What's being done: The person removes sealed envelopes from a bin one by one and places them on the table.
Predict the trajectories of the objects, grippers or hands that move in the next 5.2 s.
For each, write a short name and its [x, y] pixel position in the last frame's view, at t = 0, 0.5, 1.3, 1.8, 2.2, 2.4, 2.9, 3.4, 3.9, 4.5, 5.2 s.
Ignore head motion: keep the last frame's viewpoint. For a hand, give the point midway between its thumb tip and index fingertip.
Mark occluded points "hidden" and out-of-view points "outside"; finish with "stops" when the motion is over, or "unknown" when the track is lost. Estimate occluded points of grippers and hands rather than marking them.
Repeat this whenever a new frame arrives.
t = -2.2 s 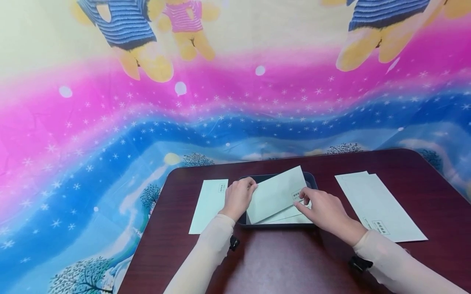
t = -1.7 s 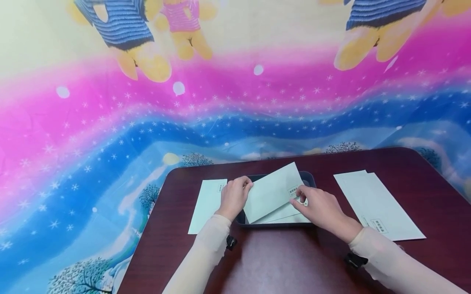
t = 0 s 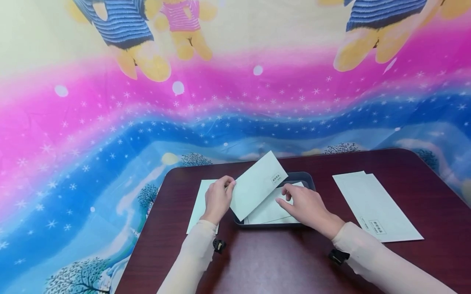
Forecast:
pale green envelope: [256, 186] [245, 184] [231, 185] [219, 190] [212, 193] [211, 194] [208, 199] [206, 203] [206, 206] stops
left hand: [238, 182] [226, 182] [212, 187] [201, 192] [195, 196] [194, 197] [191, 202] [188, 208] [189, 214] [192, 220] [197, 208]
right hand: [283, 199] [278, 198] [270, 198] [265, 200] [262, 203] [260, 204] [250, 208] [245, 212] [246, 212] [249, 212] [253, 210]

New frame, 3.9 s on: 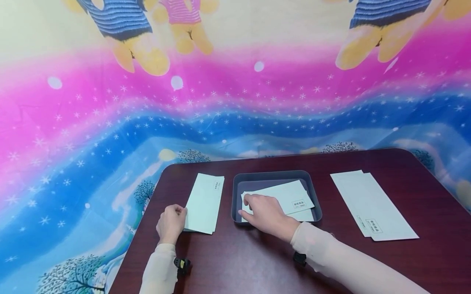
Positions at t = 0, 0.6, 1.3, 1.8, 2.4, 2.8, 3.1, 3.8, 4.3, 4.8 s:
left hand: [186, 212] [190, 218] [195, 206] [201, 198] [211, 196] [217, 195] [223, 194] [234, 195] [243, 195] [251, 196]
right hand: [245, 210] [248, 210] [251, 208] [255, 206] [262, 204] [264, 203] [268, 202] [273, 198] [276, 195] [276, 193]

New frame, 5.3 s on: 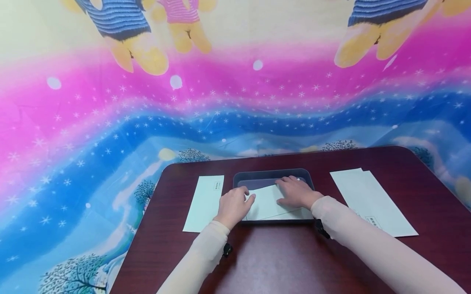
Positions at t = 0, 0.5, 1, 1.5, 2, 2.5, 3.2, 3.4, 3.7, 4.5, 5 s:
pale green envelope: [277, 199] [277, 199] [277, 199] [277, 198] [278, 199] [279, 200] [281, 196] [283, 194] [286, 193] [295, 191] [303, 189]
left hand: [254, 196] [257, 197] [261, 198] [261, 199] [261, 199] [262, 198] [263, 194] [264, 194] [265, 194] [270, 193] [274, 196]
right hand: [279, 191] [279, 192] [279, 192] [279, 191] [282, 189] [284, 189] [287, 182] [289, 180] [292, 179] [304, 178] [314, 175]

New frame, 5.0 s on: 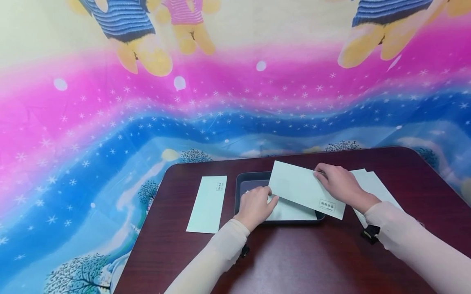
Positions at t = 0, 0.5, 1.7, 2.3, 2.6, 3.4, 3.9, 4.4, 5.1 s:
pale green envelope: [307, 189] [317, 189] [338, 190] [353, 192] [362, 195] [380, 200] [381, 203] stops
left hand: [277, 196] [281, 197] [290, 201] [293, 202] [299, 203] [306, 207] [309, 209] [308, 210] [313, 212]
right hand: [318, 175] [331, 175] [358, 178] [379, 183] [388, 187] [410, 197] unknown

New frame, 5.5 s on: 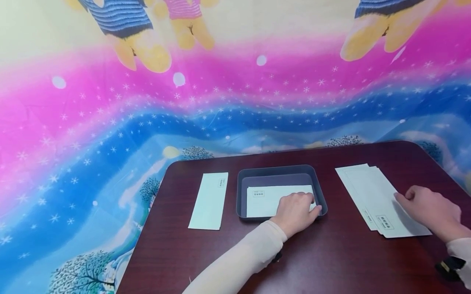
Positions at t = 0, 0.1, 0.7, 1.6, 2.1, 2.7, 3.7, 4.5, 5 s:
left hand: [320, 207] [321, 207] [323, 208] [314, 203] [308, 201] [300, 201] [284, 198] [273, 201] [272, 200]
right hand: [408, 202] [405, 201] [391, 196] [375, 198] [367, 201] [356, 202] [334, 205] [316, 206] [318, 206]

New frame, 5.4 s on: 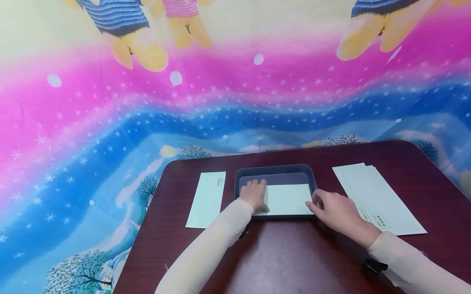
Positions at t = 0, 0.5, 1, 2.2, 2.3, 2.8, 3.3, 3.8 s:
pale green envelope: [278, 199] [278, 199] [278, 198] [276, 185] [275, 185] [273, 180] [266, 176] [258, 173]
left hand: [270, 197] [270, 197] [269, 190] [266, 175] [266, 174] [261, 171] [252, 169] [243, 167]

